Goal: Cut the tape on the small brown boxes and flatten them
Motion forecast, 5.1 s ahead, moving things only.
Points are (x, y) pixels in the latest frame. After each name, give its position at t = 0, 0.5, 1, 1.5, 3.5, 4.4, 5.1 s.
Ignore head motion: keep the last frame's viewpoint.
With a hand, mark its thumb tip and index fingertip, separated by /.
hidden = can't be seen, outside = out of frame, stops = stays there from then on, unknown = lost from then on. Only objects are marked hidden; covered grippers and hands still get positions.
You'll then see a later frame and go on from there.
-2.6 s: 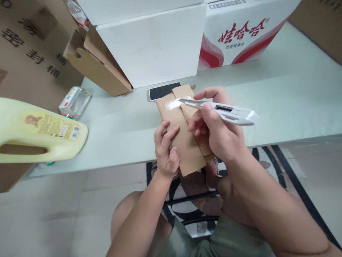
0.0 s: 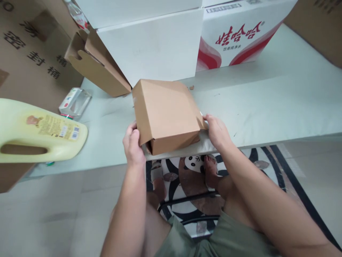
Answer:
small brown cardboard box: (168, 116) (167, 117) (171, 118) (165, 136) hidden hidden hidden
small brown cardboard box: (99, 66) (99, 66) (99, 66) (99, 66) (99, 66) (105, 72) (173, 136)
left hand: (136, 129)/(140, 122) (125, 127)/(128, 125) unknown
right hand: (206, 112)/(199, 124) (193, 129)/(195, 112) (211, 111)/(212, 121) (213, 110)/(213, 119) unknown

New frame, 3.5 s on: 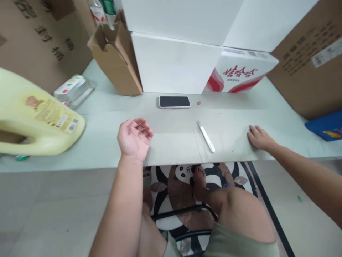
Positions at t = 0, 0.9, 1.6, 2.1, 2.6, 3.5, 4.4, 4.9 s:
small brown cardboard box: (116, 63) (124, 71) (190, 143) (191, 131) (196, 134) (198, 137) (175, 117) (172, 121)
left hand: (130, 117)/(141, 122) (99, 123)/(107, 125) (131, 126)/(148, 126) (172, 112)/(168, 112) (182, 134)/(171, 133) (186, 142)/(179, 117) (155, 124)/(162, 124) (150, 119)/(157, 124)

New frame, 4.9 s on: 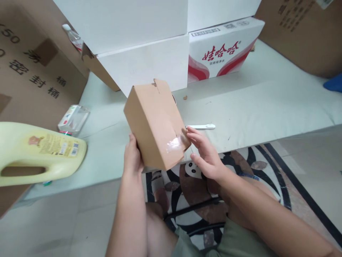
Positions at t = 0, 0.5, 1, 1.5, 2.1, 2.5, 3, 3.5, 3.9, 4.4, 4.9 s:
white utility knife: (201, 127) (201, 127) (201, 127) (193, 129) (195, 128) (195, 139) (189, 173) (190, 175) (190, 174) (183, 178) (183, 178)
small brown cardboard box: (156, 125) (160, 133) (157, 135) (161, 133) stops
left hand: (131, 130)/(143, 131) (154, 142)/(151, 138) (155, 158)/(160, 144) (155, 156)/(163, 142) (156, 156)/(163, 143) (156, 155)/(164, 142) (156, 156)/(164, 142) (156, 156)/(163, 141) (156, 155)/(164, 142) (156, 155)/(164, 141) (155, 155)/(163, 144)
right hand: (189, 155)/(183, 135) (176, 153)/(172, 147) (191, 150)/(175, 138) (198, 136)/(199, 126) (203, 141)/(192, 137) (189, 174)/(191, 147) (204, 214)/(180, 174) (192, 198)/(192, 187) (185, 189)/(185, 195) (184, 189)/(179, 195) (185, 175)/(180, 184)

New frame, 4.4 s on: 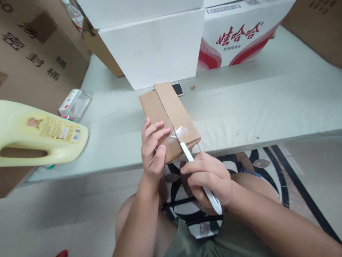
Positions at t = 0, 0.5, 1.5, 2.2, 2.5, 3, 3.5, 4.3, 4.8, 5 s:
white utility knife: (197, 170) (202, 167) (223, 168) (216, 118) (217, 115) (215, 128) stops
small brown cardboard box: (169, 121) (169, 121) (169, 122) (169, 121) (160, 118) (150, 114) (162, 116) (171, 114) (170, 129) (165, 139)
left hand: (161, 145)/(170, 131) (161, 145)/(170, 134) (160, 146)/(168, 132) (163, 144)/(170, 130) (153, 140)/(155, 129) (106, 138)/(135, 123) (124, 129)/(139, 124) (144, 127)/(141, 127) (136, 129)/(136, 125) unknown
right hand: (192, 182)/(186, 188) (193, 167)/(189, 176) (224, 169)/(222, 182) (200, 132)/(201, 123) (200, 131)/(200, 127) (185, 136)/(183, 123) (192, 137)/(191, 118) (193, 130)/(204, 116) (218, 125)/(212, 123) (219, 126)/(214, 128)

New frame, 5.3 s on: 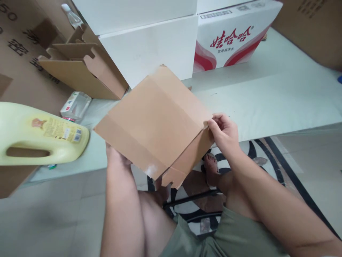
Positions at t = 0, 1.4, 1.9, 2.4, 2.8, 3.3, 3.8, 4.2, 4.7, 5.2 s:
small brown cardboard box: (158, 127) outside (272, 40) stops
small brown cardboard box: (87, 74) (87, 74) (87, 74) (87, 74) (87, 74) (75, 73) (127, 143) (169, 133) (179, 127) (181, 133)
right hand: (207, 120)/(209, 120) outside (250, 120)/(252, 114) (232, 113)/(230, 112) (120, 83)/(113, 75) (99, 80)/(99, 83) (157, 172)/(138, 176) (205, 148)/(202, 132) (204, 143)/(213, 120) (216, 140)/(217, 121)

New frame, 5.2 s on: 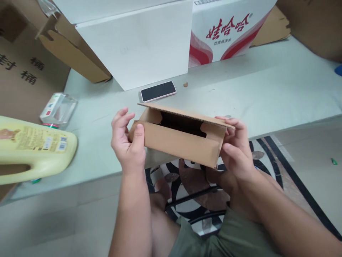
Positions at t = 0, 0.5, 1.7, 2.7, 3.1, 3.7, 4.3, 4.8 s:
white utility knife: (214, 123) (214, 123) (214, 123) (214, 123) (209, 124) (222, 127) (218, 151) (210, 156)
small brown cardboard box: (181, 136) (182, 135) (166, 117) (160, 144) (162, 143) (169, 139) (180, 135) (180, 135)
left hand: (142, 125)/(134, 116) (143, 126)/(149, 120) (128, 135)/(157, 135) (139, 129)/(146, 121) (140, 130)/(147, 120) (146, 131)/(151, 120) (156, 133)/(158, 120) (157, 134)/(159, 120)
right hand: (220, 144)/(221, 122) (222, 140)/(214, 132) (216, 148)/(210, 119) (198, 139)/(195, 125) (198, 140)/(198, 132) (220, 135)/(220, 133) (221, 166)/(213, 157) (207, 167)/(202, 163)

